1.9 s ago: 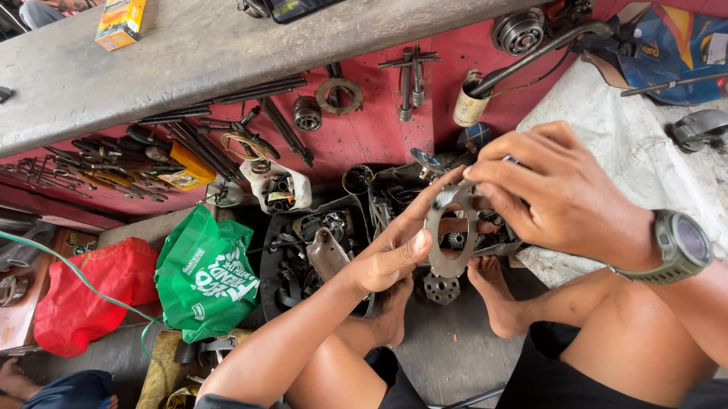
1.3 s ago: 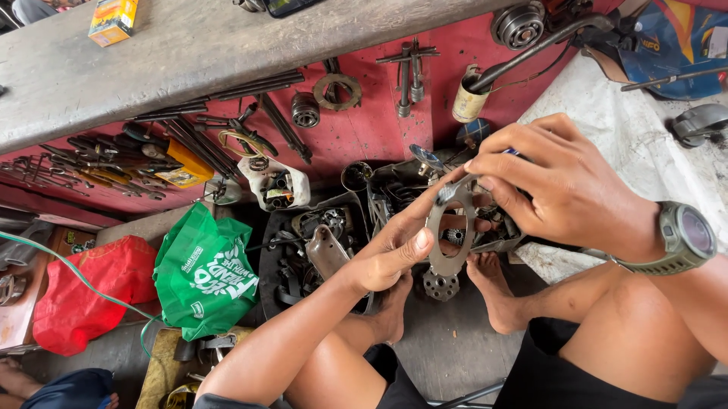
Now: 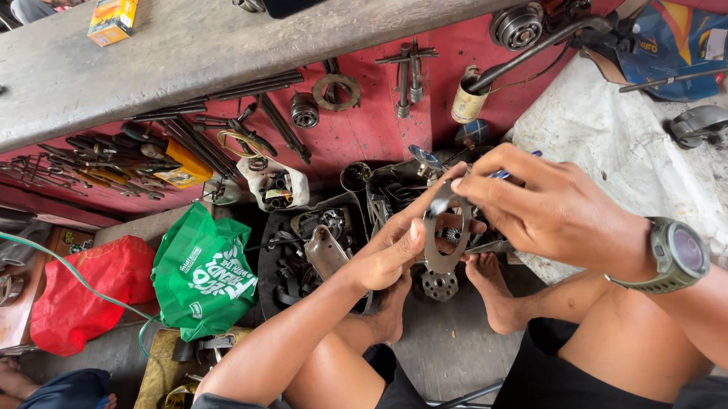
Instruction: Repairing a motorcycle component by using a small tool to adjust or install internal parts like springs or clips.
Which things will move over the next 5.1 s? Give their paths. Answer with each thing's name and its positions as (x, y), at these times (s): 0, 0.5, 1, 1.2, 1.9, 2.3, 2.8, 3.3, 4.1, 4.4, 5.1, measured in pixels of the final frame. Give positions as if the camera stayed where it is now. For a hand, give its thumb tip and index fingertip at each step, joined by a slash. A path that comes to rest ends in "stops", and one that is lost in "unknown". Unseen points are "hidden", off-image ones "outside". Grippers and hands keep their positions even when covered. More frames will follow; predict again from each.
blue-handled toothbrush: (487, 180) (493, 174) (497, 169) (489, 183) (491, 181) (491, 179) (502, 164) (495, 179) stops
left hand: (422, 228)/(462, 166) (430, 236)/(465, 169) (431, 238)/(465, 172) (434, 236)/(467, 173) (433, 237)/(467, 183) stops
right hand: (485, 190)/(464, 184) (484, 186)/(469, 180) (487, 184)/(475, 174) (482, 195)/(472, 188) (486, 193)/(468, 187) (483, 196)/(470, 191) (486, 186)/(473, 180) (485, 196)/(471, 190) stops

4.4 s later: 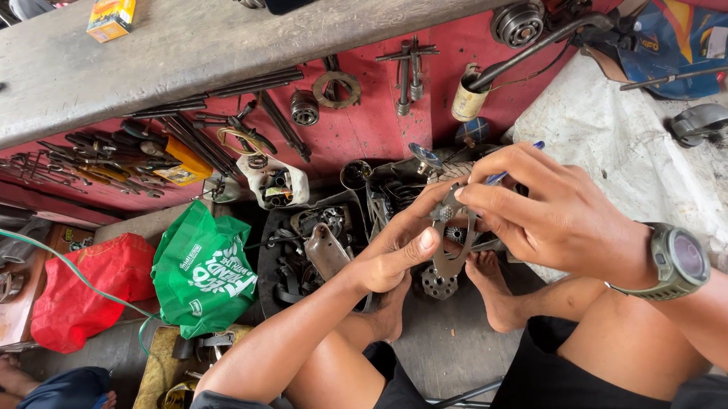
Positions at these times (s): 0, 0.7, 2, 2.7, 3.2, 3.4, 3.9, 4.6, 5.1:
blue-handled toothbrush: (490, 181) (495, 178) (498, 172) (491, 180) (501, 166) (488, 185) (501, 168) (496, 178) (498, 172)

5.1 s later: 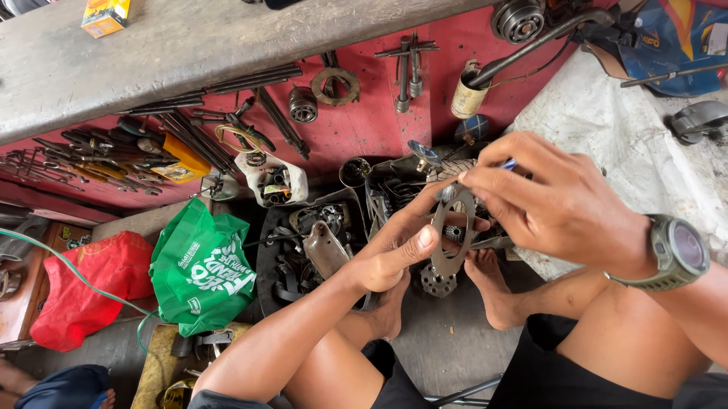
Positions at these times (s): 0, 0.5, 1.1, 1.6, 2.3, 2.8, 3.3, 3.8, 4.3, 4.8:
blue-handled toothbrush: (497, 169) (488, 183) (498, 170) (489, 188) (492, 184) (494, 181) (500, 172) (495, 188) (492, 186) (500, 171)
right hand: (483, 184)/(470, 181) (481, 195)/(463, 189) (484, 185)/(469, 181) (479, 199)/(463, 194) (480, 196)/(467, 192) (481, 193)/(467, 188) (488, 184)/(473, 181) (482, 198)/(466, 193) (478, 194)/(462, 190) (483, 186)/(471, 181)

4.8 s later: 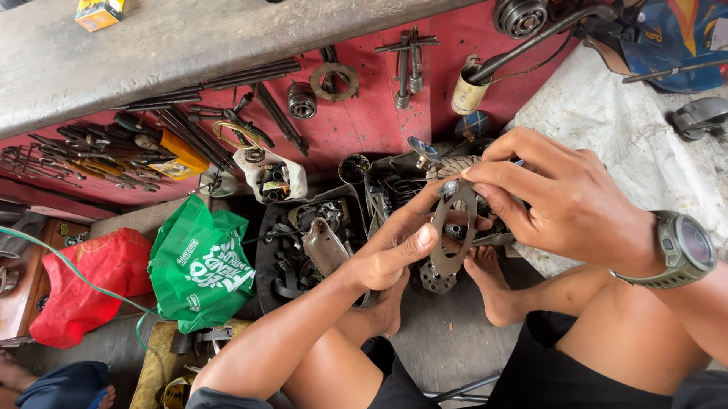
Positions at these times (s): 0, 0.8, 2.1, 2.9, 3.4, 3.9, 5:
blue-handled toothbrush: (502, 168) (501, 174) (490, 182) (499, 174) (500, 172) (491, 193) (491, 194)
left hand: (434, 232)/(472, 177) (434, 231)/(470, 174) (417, 209)/(468, 174) (405, 197)/(467, 176) (416, 205)/(468, 167) (419, 206)/(467, 166) (427, 212)/(468, 166)
right hand: (485, 183)/(472, 178) (484, 188)/(471, 181) (477, 191)/(467, 184) (481, 185)/(473, 180) (480, 189)/(472, 181) (472, 197)/(465, 194) (476, 200)/(463, 199)

